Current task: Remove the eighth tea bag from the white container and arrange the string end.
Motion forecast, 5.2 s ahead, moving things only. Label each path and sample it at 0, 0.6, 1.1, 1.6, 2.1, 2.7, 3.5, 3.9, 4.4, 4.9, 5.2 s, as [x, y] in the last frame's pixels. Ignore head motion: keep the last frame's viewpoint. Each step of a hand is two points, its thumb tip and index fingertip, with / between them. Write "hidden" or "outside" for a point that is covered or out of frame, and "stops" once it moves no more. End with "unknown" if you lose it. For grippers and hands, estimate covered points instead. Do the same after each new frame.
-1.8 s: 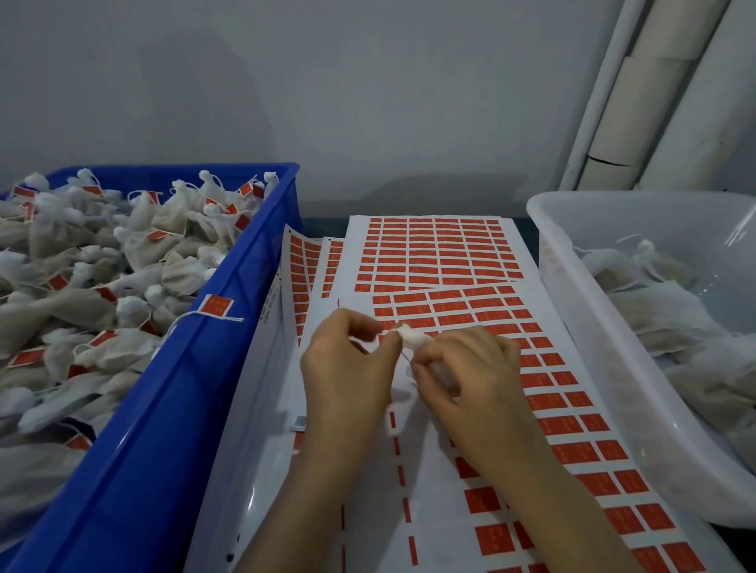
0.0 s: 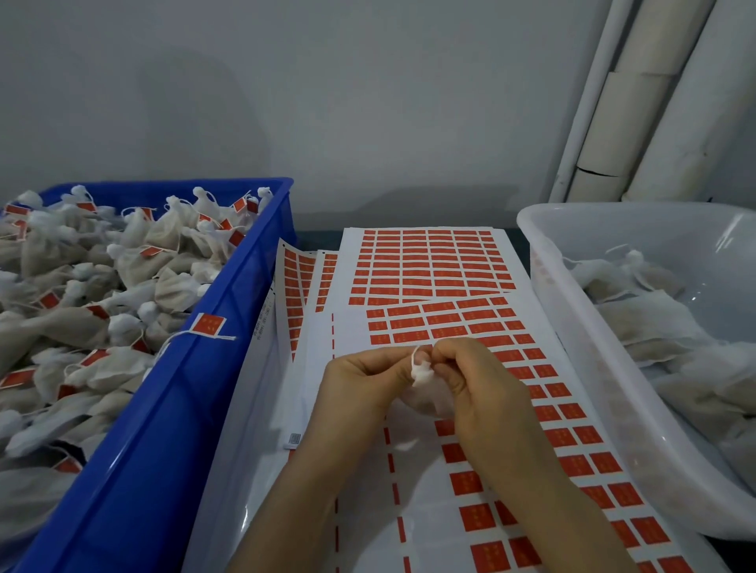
white drawstring tea bag: [426, 390] [438, 415] [426, 412] [428, 405] [434, 411] [426, 376] [408, 380] [419, 407] [433, 444] [434, 440] [444, 472]
left hand: [425, 356]/[439, 343] [434, 373]/[447, 369] [425, 352]/[433, 356] [421, 344]/[439, 341] [428, 338]/[442, 347] [469, 366]/[463, 348] [432, 354]/[441, 383] [432, 362]/[444, 398] [467, 381]/[460, 361] [465, 391]/[452, 376] [466, 376]/[461, 380]
right hand: [446, 371]/[417, 364] [433, 354]/[433, 368] [424, 362]/[422, 353] [434, 358]/[425, 343] [444, 345]/[441, 352] [482, 334]/[466, 345] [494, 321]/[484, 346] [498, 326]/[498, 349] [490, 325]/[475, 340] [513, 320]/[497, 338] [467, 341]/[444, 344]

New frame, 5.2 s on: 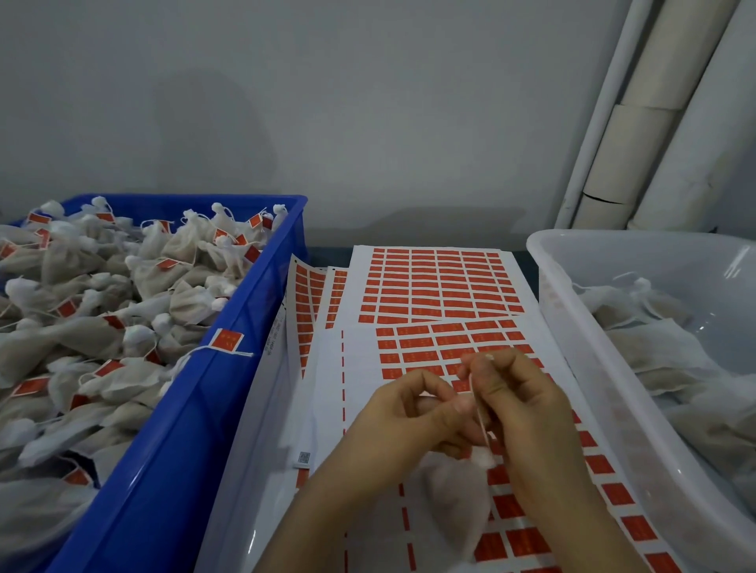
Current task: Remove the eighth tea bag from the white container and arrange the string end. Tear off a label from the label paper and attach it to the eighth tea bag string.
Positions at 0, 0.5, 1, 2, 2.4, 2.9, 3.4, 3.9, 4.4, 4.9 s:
white drawstring tea bag: [458, 499] [372, 471] [372, 465] [392, 466] [397, 444] stops
sheet of red labels: [494, 468] [494, 468] [456, 457] [460, 454] [454, 447] [464, 446] [463, 446] [461, 447] stops
left hand: [480, 401]/[474, 405] [374, 368]/[373, 376] [368, 367]/[361, 367] [410, 379]/[409, 383] [379, 356]/[378, 369] [375, 351]/[378, 363] stops
right hand: [483, 366]/[458, 367] [411, 393]/[429, 345] [384, 432]/[420, 355] [408, 374]/[414, 358] [422, 363]/[418, 342] [401, 376]/[412, 343] [409, 373]/[410, 356] [412, 377]/[417, 368] [405, 374]/[408, 362] [413, 366]/[414, 363]

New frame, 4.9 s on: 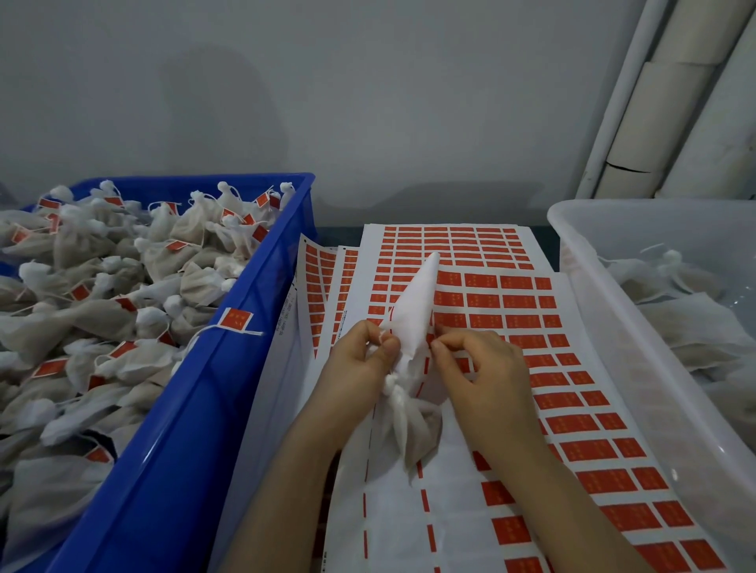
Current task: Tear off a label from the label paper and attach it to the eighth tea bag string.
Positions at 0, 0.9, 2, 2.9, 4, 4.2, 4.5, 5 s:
white drawstring tea bag: [412, 425] [411, 423] [416, 422] [416, 423] [425, 423] [426, 425] [432, 427] [422, 431]
small red label: hidden [451, 320] [488, 297] [451, 329] [454, 328] [456, 327] [461, 328] [434, 323]
left hand: [392, 329]/[394, 339] [387, 325]/[391, 336] [428, 329]/[438, 334] [436, 322]/[441, 315] [449, 327]/[468, 325] [443, 330]/[469, 327] [478, 342]/[478, 328] [441, 322]/[457, 323]
right hand: [428, 345]/[429, 342] [436, 344]/[433, 331] [492, 305]/[492, 303] [459, 326]/[472, 289] [464, 330]/[476, 280] [459, 324]/[477, 282] [464, 323]/[480, 286] [457, 326]/[460, 292]

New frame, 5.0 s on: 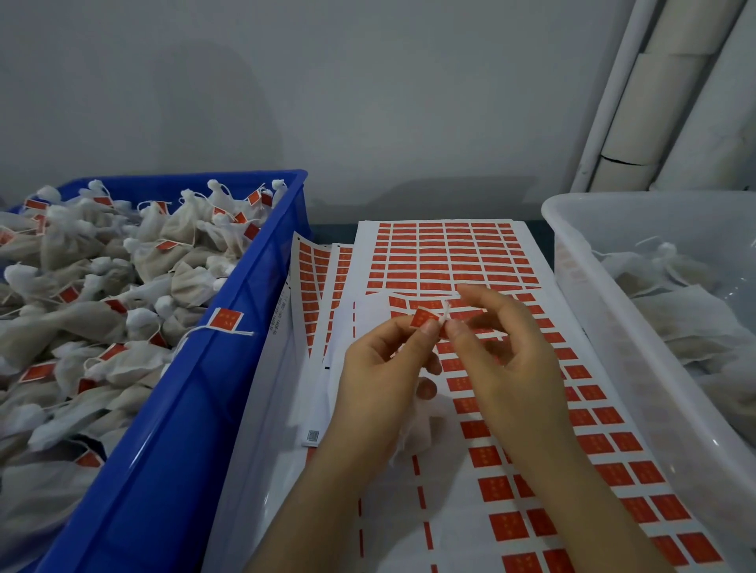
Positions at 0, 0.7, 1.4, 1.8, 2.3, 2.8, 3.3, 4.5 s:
small red label: [428, 320] [443, 330] [448, 331] [428, 325] [436, 324] [439, 323] [435, 327] [434, 333]
left hand: [434, 318]/[451, 319] [446, 326]/[427, 302] [449, 337]/[445, 309] [420, 321]/[423, 307] [423, 315]/[430, 310] [426, 314]/[433, 310] [427, 318]/[438, 321] [429, 326]/[434, 327]
right hand: [450, 323]/[453, 288] [460, 322]/[455, 324] [457, 320]/[452, 317] [440, 331]/[449, 308] [449, 328]/[449, 320] [450, 327]/[471, 312] [443, 325]/[445, 312] [445, 332]/[441, 328]

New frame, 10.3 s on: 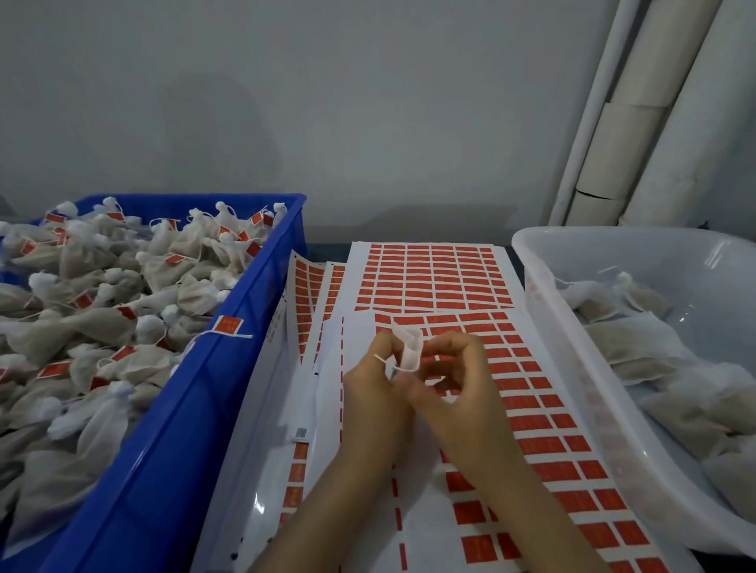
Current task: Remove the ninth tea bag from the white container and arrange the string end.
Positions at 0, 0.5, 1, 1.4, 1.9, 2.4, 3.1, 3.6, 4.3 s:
white drawstring tea bag: [408, 352] [413, 394] [400, 372] [409, 387] [406, 390] [423, 391] [427, 398] [416, 397] [414, 375]
left hand: [417, 348]/[420, 359] [436, 366]/[409, 363] [420, 369]/[400, 353] [441, 361]/[421, 336] [427, 369]/[416, 363] [464, 379]/[451, 381] [453, 384]/[460, 388] [415, 375]/[409, 352] [412, 356]/[416, 342]
right hand: [395, 372]/[420, 343] [457, 344]/[452, 341] [419, 364]/[422, 361] [435, 352]/[437, 356] [456, 349]/[451, 353] [485, 333]/[458, 343] [502, 328]/[480, 344] [414, 371]/[411, 351] [408, 379]/[413, 378]

